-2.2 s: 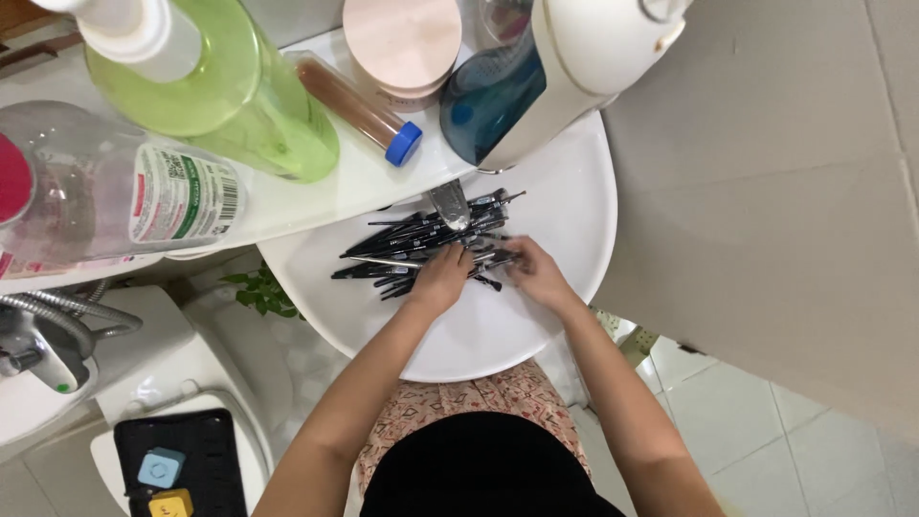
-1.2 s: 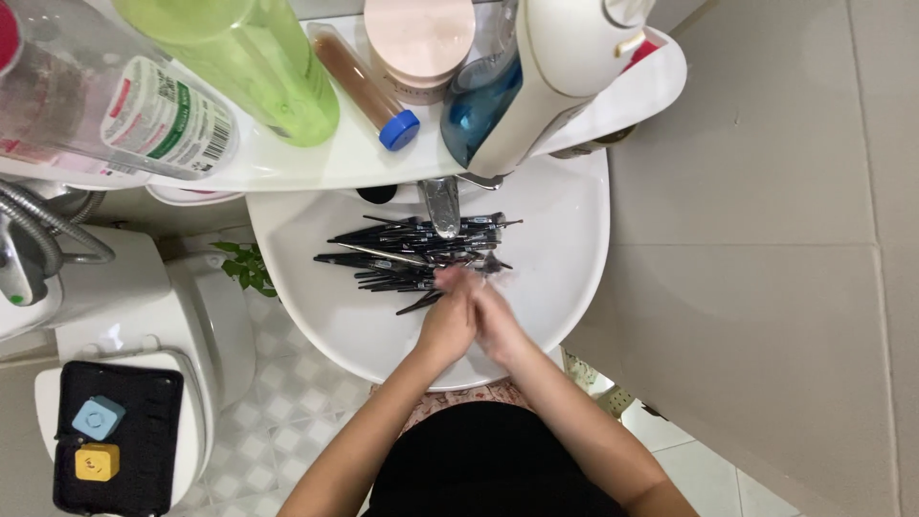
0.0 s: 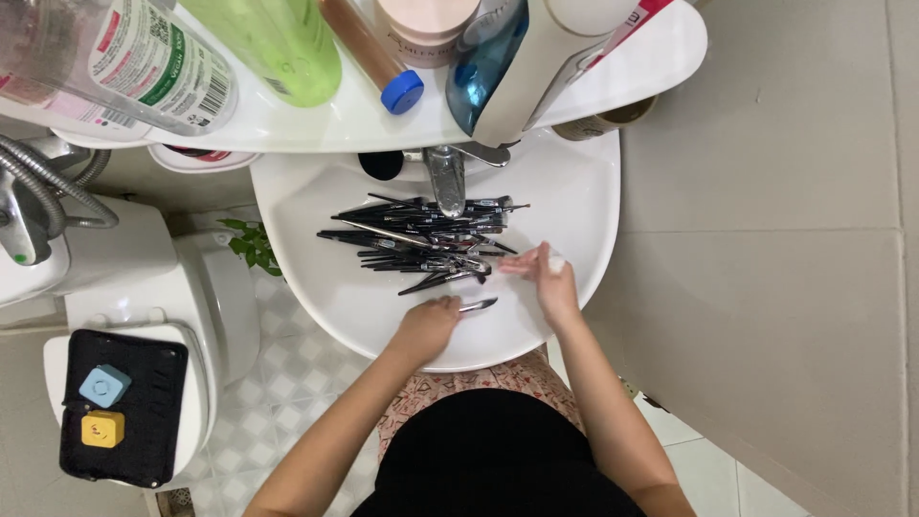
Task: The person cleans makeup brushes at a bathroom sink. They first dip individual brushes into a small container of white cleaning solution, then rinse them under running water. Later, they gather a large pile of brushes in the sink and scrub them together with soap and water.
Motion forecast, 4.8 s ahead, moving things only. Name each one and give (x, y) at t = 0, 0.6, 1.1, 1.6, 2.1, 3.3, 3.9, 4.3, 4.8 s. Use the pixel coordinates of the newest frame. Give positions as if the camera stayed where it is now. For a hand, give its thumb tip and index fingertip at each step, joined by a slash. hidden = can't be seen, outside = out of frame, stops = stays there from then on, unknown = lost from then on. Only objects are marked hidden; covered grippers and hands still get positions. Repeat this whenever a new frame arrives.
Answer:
large black powder brush: (438, 280) (481, 282) (484, 290) (488, 302) (509, 278) (452, 288) (452, 288) (452, 288) hidden
left hand: (460, 318)/(453, 313) (461, 290)/(455, 290) (482, 301)/(467, 300) (488, 315)/(475, 311) (495, 301)/(487, 311) (434, 232)/(439, 214) (433, 245)/(444, 234) (430, 263)/(430, 244) (465, 282)/(463, 261)
right hand: (545, 241)/(522, 267) (484, 294)/(487, 294) (495, 265)/(494, 285) (500, 278)/(490, 281) (517, 262)/(490, 268) (472, 270)/(479, 259) (467, 258)/(468, 255) (460, 269)/(461, 266) (505, 227)/(495, 234)

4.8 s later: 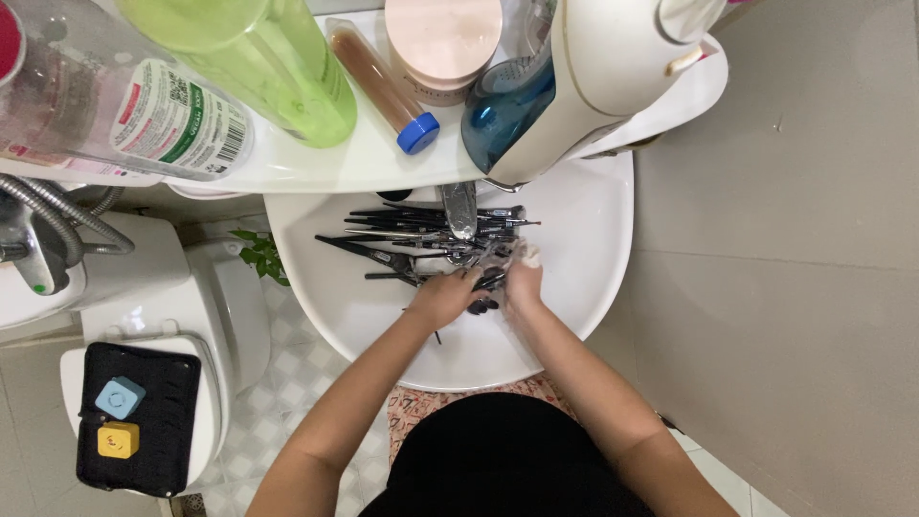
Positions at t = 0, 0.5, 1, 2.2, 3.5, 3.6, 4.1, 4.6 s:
pile of black makeup brushes: (438, 241) (438, 244) (432, 243) (441, 250) (439, 247) (439, 248) (432, 256) (445, 276)
left hand: (478, 296)/(476, 275) (489, 294)/(482, 266) (494, 292)/(490, 287) (477, 322)/(480, 296) (468, 285)/(476, 246) (476, 294)/(475, 250) (471, 308)/(464, 256) (437, 250)/(440, 236)
right hand: (518, 240)/(508, 246) (509, 231)/(497, 233) (482, 264)/(475, 248) (517, 251)/(517, 235) (518, 226)/(510, 236) (537, 222)/(522, 231) (514, 217)/(509, 197) (478, 264)/(476, 262)

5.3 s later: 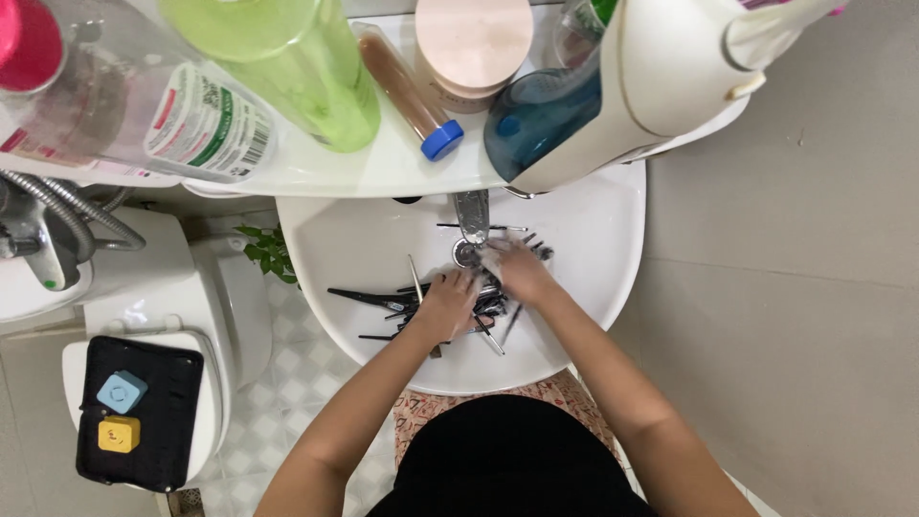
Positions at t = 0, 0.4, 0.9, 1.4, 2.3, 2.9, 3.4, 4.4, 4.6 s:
pile of black makeup brushes: (452, 302) (455, 295) (460, 300) (457, 290) (450, 277) stops
left hand: (485, 323)/(476, 272) (469, 331)/(459, 273) (464, 337)/(461, 280) (450, 332)/(455, 269) (493, 234)/(499, 230) (495, 250)/(484, 226) (481, 266)/(482, 251) (485, 226)/(501, 222) (465, 249)/(480, 240)
right hand: (502, 269)/(477, 252) (485, 270)/(463, 254) (475, 283)/(472, 252) (477, 277)/(464, 245) (485, 242)/(469, 241) (489, 232)/(450, 232) (470, 233)/(462, 228) (449, 268)/(461, 243) (472, 236)/(479, 214)

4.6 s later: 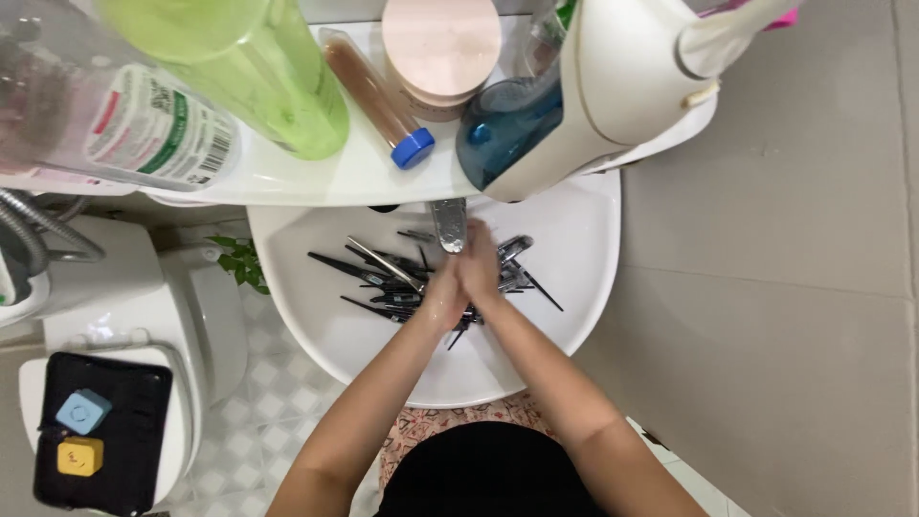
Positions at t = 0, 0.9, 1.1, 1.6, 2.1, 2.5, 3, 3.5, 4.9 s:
pile of black makeup brushes: (428, 284) (437, 284) (427, 279) (425, 261) (460, 273) (439, 274) (434, 279) (446, 267) (430, 283)
left hand: (451, 254)/(466, 245) (418, 311)/(421, 264) (412, 293)/(393, 251) (360, 299)/(364, 261) (416, 271)/(420, 242) (409, 285)/(394, 260) (418, 355)/(414, 282) (453, 301)/(452, 252) (428, 286)/(451, 263)
right hand: (458, 240)/(465, 219) (491, 285)/(481, 263) (441, 318)/(424, 289) (440, 303)/(423, 278) (522, 279)/(538, 249) (472, 293)/(473, 265) (457, 297)/(433, 268) (489, 290)/(474, 267) (508, 285)/(497, 266)

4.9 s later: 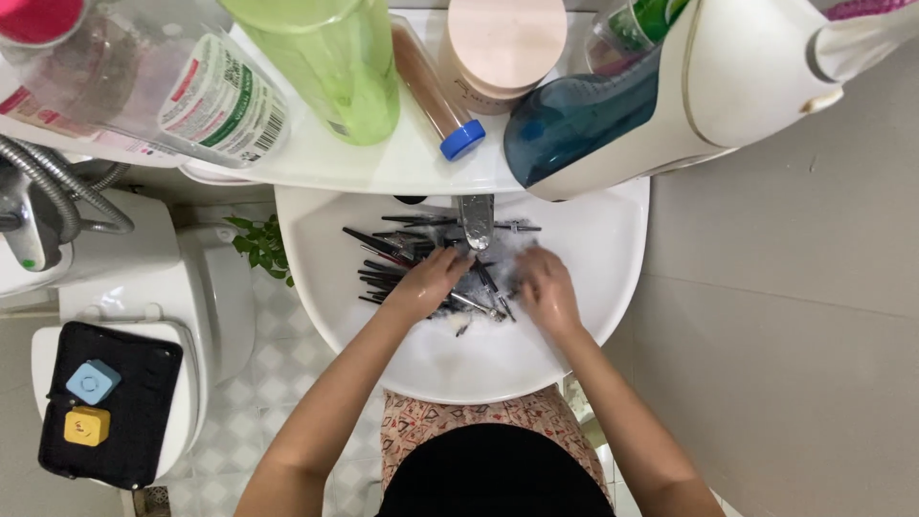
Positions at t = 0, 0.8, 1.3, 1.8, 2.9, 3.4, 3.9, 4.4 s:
left hand: (444, 279)/(468, 257) (476, 281)/(457, 234) (424, 266)/(421, 222) (437, 298)/(435, 238) (425, 248)/(405, 215) (454, 304)/(450, 242) (413, 273)/(393, 227) (473, 285)/(458, 228)
right hand: (524, 284)/(514, 263) (478, 298)/(488, 276) (476, 295)/(455, 263) (476, 293)/(469, 274) (536, 254)/(535, 239) (471, 302)/(459, 265) (468, 302)/(465, 294) (501, 257)/(497, 244)

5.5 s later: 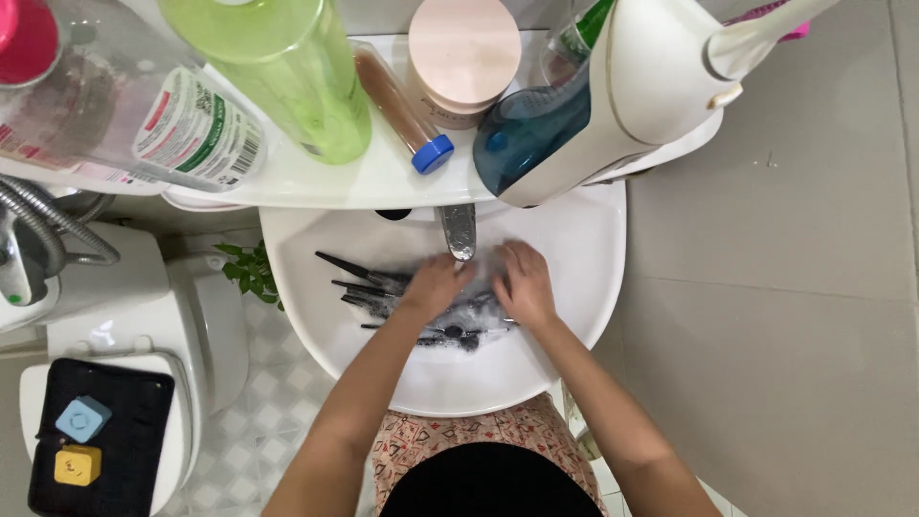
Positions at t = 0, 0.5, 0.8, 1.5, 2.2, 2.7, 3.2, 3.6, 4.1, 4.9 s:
pile of black makeup brushes: (438, 304) (418, 305) (421, 301) (437, 291) (432, 304) (429, 293) (453, 294) (429, 298) (420, 294) (433, 287)
left hand: (460, 282)/(462, 265) (418, 341)/(413, 258) (412, 339)/(409, 253) (442, 309)/(461, 263) (417, 269)/(416, 254) (408, 345)/(427, 263) (441, 315)/(469, 267) (436, 305)/(436, 260) (359, 300)/(376, 266) (453, 275)/(445, 248)
right hand: (495, 276)/(497, 247) (441, 320)/(430, 290) (438, 324)/(413, 300) (479, 287)/(468, 263) (495, 286)/(484, 270) (469, 308)/(470, 280) (472, 313)/(483, 265) (492, 295)/(485, 271) (477, 337)/(457, 266) (488, 323)/(487, 300)

